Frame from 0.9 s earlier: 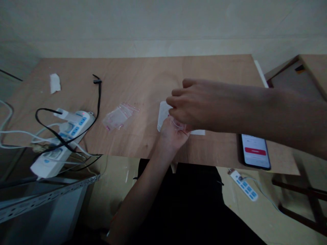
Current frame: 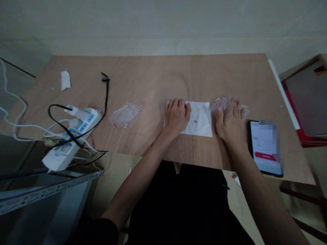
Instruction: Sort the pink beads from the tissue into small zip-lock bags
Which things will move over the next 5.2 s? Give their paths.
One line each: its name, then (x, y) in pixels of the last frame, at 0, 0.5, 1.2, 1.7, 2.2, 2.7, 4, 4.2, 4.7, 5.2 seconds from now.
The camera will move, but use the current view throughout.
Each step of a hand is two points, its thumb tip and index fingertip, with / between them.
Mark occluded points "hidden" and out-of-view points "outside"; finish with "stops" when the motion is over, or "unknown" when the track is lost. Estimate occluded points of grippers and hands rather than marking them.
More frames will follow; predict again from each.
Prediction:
small clear zip-lock bag: hidden (129, 112) (144, 113) (174, 121) (179, 130) (186, 136) (185, 118) (230, 73) (223, 108) hidden
left hand: (187, 104)/(185, 109) (131, 110)/(125, 117) (149, 112)/(143, 123) (179, 121)/(178, 127) (179, 129)/(178, 137) (182, 126)/(179, 138) (179, 111)/(182, 116) (176, 101)/(178, 113) (191, 106)/(189, 111) (137, 103)/(133, 113)
right hand: (218, 110)/(231, 98) (222, 110)/(235, 94) (188, 115)/(182, 111) (180, 128)/(170, 123) (181, 130)/(175, 133) (187, 143)/(183, 116) (186, 100)/(185, 91) (213, 91)/(221, 56) (216, 113)/(226, 101) (220, 111)/(234, 96)

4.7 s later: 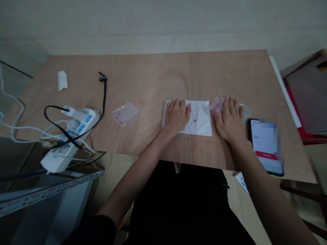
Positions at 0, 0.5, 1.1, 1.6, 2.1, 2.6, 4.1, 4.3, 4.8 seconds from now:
small clear zip-lock bag: hidden (128, 108) (121, 111) (167, 116) (175, 120) (183, 123) hidden (199, 91) (220, 108)
left hand: (191, 104)/(188, 110) (135, 103)/(132, 112) (123, 108)/(123, 116) (177, 113)/(174, 124) (177, 118)/(177, 129) (172, 125)/(169, 134) (180, 110)/(186, 108) (178, 105)/(178, 113) (187, 105)/(183, 108)
right hand: (216, 111)/(226, 99) (220, 109)/(234, 94) (227, 114)/(231, 96) (171, 125)/(167, 120) (177, 127)/(170, 123) (191, 119)/(187, 119) unknown

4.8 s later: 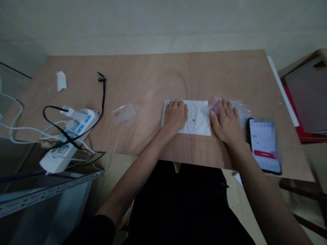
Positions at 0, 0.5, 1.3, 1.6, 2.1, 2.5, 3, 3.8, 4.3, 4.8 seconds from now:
small clear zip-lock bag: (124, 113) (127, 107) (137, 111) (175, 129) (185, 131) (186, 134) (190, 143) (198, 136) (202, 124) (205, 118)
left hand: (186, 105)/(182, 108) (137, 100)/(133, 107) (137, 108)/(140, 119) (179, 119)/(184, 133) (190, 132)/(192, 138) (190, 133)/(189, 143) (181, 139)/(176, 153) (164, 112)/(173, 126) (188, 123)/(192, 125) (184, 116)/(187, 122)
right hand: (211, 114)/(219, 101) (218, 111)/(229, 94) (209, 116)/(201, 111) (180, 132)/(175, 121) (192, 132)/(187, 123) (188, 139)/(183, 136) (197, 143)/(189, 125) (188, 150)/(190, 123) unknown

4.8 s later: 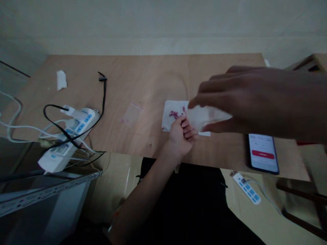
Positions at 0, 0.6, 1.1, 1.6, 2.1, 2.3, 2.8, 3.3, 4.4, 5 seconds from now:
small clear zip-lock bag: (205, 117) (219, 107) hidden hidden hidden hidden hidden hidden hidden hidden
small clear zip-lock bag: (132, 115) (132, 115) (132, 115) (132, 115) (136, 110) (136, 110) (133, 111) (153, 146) (162, 127) (168, 128)
left hand: (184, 116)/(188, 122) (188, 101)/(184, 103) (162, 129)/(162, 125) (184, 118)/(183, 118) (144, 107)/(140, 109) (144, 111)/(136, 114) (139, 113)/(140, 116) (152, 134)/(148, 145) (171, 127)/(170, 130) (174, 134)/(176, 138)
right hand: (204, 108)/(204, 99) (213, 113)/(222, 101) (218, 111)/(226, 99) (222, 110)/(234, 98) (224, 110)/(235, 95) (230, 112)/(240, 97) (191, 121)/(184, 115) (159, 138)/(164, 134) (174, 136)/(167, 133) (176, 137)/(169, 136)

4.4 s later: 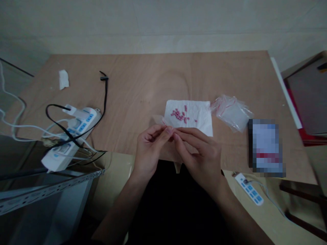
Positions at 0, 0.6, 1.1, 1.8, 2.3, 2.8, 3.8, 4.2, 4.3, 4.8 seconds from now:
small clear zip-lock bag: (163, 129) (169, 130) (181, 140) (184, 138) (184, 131) (184, 127) hidden hidden hidden hidden
stack of clear zip-lock bags: (232, 113) (232, 113) (232, 113) (232, 113) (232, 113) (232, 110) (231, 106) (182, 105) (159, 111) (132, 114)
left hand: (173, 128)/(172, 132) (176, 135)/(178, 140) (173, 136)/(172, 146) (166, 125)/(166, 139) (177, 120)/(182, 122) (179, 120)/(178, 127) (192, 103)/(187, 107) (166, 105)/(169, 104) (156, 108)/(155, 106) (127, 114)/(122, 113)
right hand: (176, 138)/(168, 135) (177, 139)/(170, 137) (187, 141)/(180, 122) (176, 151)/(178, 125) unknown

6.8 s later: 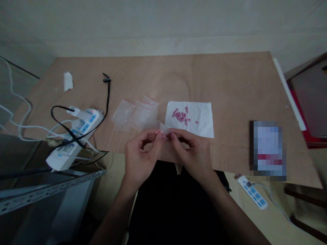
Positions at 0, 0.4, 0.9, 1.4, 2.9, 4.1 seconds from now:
small clear zip-lock bag: (163, 133) (156, 135) (167, 145) (164, 144) (176, 139) (180, 143)
left hand: (164, 135)/(163, 134) (162, 141)/(163, 140) (175, 154)/(176, 138) (177, 153)/(167, 138) (189, 142)/(182, 121) (175, 131)/(173, 134)
right hand: (170, 136)/(163, 132) (170, 141)/(163, 139) (166, 150)/(167, 144) (197, 123)/(193, 119) (178, 136)/(173, 137) (188, 133)/(189, 137)

